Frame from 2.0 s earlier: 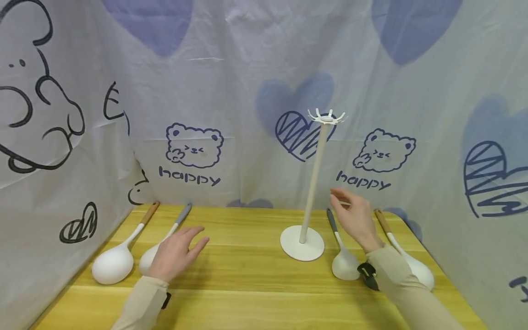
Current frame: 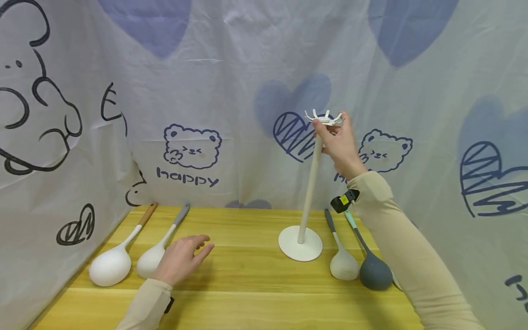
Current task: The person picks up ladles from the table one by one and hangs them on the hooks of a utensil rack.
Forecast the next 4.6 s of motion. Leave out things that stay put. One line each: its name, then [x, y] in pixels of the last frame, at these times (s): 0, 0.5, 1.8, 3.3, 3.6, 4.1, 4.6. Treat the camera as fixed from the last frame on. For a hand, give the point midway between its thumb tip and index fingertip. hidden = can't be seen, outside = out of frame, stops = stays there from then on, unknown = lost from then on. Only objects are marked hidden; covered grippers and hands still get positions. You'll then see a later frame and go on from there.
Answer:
white utensil rack: [311, 184] [307, 185] [279, 188] [269, 192] stops
left hand: [214, 238] [216, 238] [242, 222] [264, 225] [266, 225] [264, 222] [256, 224]
right hand: [320, 117] [311, 120] [280, 121] [272, 126] [272, 127] [275, 126] [286, 154]

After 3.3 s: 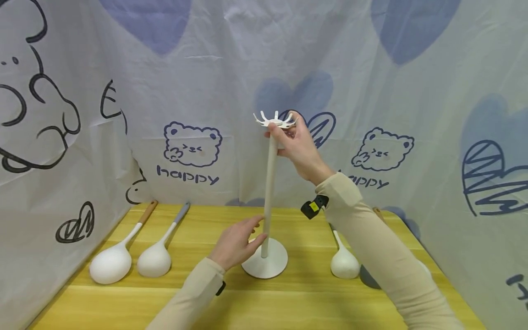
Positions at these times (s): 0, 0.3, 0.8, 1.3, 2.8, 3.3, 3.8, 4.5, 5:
white ladle with dark gray handle: [339, 242] [339, 242] [339, 242] [339, 242] [339, 242] [340, 245] [338, 245] [318, 227] [315, 214]
left hand: [265, 224] [267, 224] [265, 221] [257, 223] [241, 214] [238, 210] [238, 210] [238, 207] [240, 202]
right hand: [273, 124] [274, 125] [277, 125] [287, 153] [328, 227] [328, 234] [327, 236] [317, 232] [312, 220]

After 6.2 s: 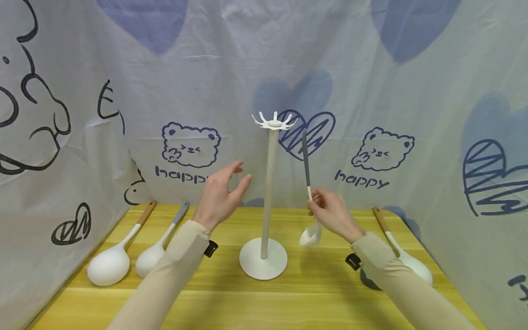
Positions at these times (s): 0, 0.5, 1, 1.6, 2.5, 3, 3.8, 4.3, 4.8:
white ladle with dark gray handle: [309, 192] [307, 185] [305, 182] [306, 177] [306, 173] [307, 173] [314, 160] stops
left hand: [247, 170] [248, 148] [257, 126] [266, 120] [273, 122] stops
right hand: [303, 200] [301, 194] [299, 190] [300, 183] [300, 179] [302, 176] [309, 163] stops

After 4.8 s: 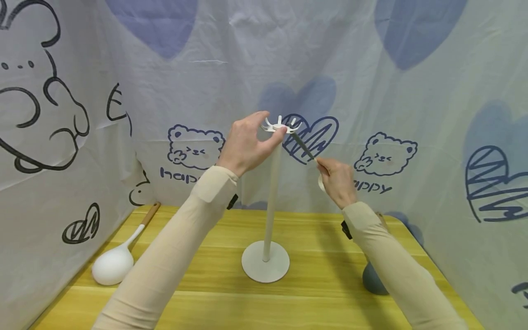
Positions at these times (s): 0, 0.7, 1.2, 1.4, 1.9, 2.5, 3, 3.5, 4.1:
white ladle with dark gray handle: [317, 161] [296, 174] [292, 180] [290, 182] [286, 182] stops
right hand: [312, 163] [293, 179] [287, 185] [285, 187] [282, 189] [283, 190] [289, 193] [301, 198] [323, 204]

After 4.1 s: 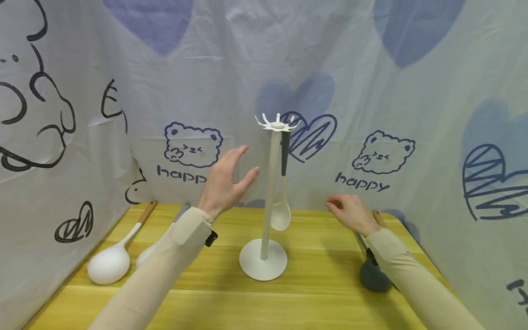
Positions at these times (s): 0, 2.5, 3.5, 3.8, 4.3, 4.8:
dark ladle with mint handle: [364, 247] [344, 241] [336, 236] [332, 232] [325, 225] [322, 218]
left hand: [253, 159] [241, 200] [242, 191] [243, 184] [247, 176] [248, 170]
right hand: [321, 202] [341, 242] [329, 233] [325, 231] [320, 225] [318, 218]

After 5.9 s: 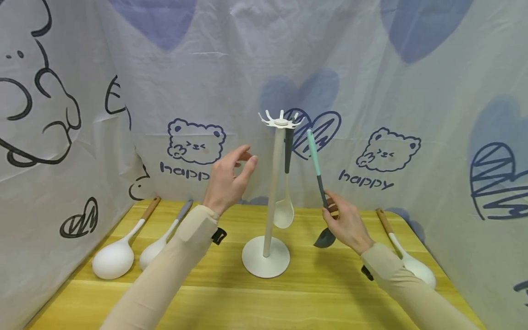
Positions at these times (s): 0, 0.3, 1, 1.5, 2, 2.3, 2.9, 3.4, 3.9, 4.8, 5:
dark ladle with mint handle: [322, 191] [322, 185] [323, 180] [323, 177] [320, 177] [319, 178] [319, 180] [318, 180] [315, 183] [302, 186] [301, 187]
left hand: [253, 154] [254, 148] [259, 135] [265, 128] [269, 119] stops
right hand: [318, 198] [319, 195] [318, 191] [318, 189] [315, 190] [315, 190] [315, 189] [315, 190] [312, 192] [298, 198] [295, 198]

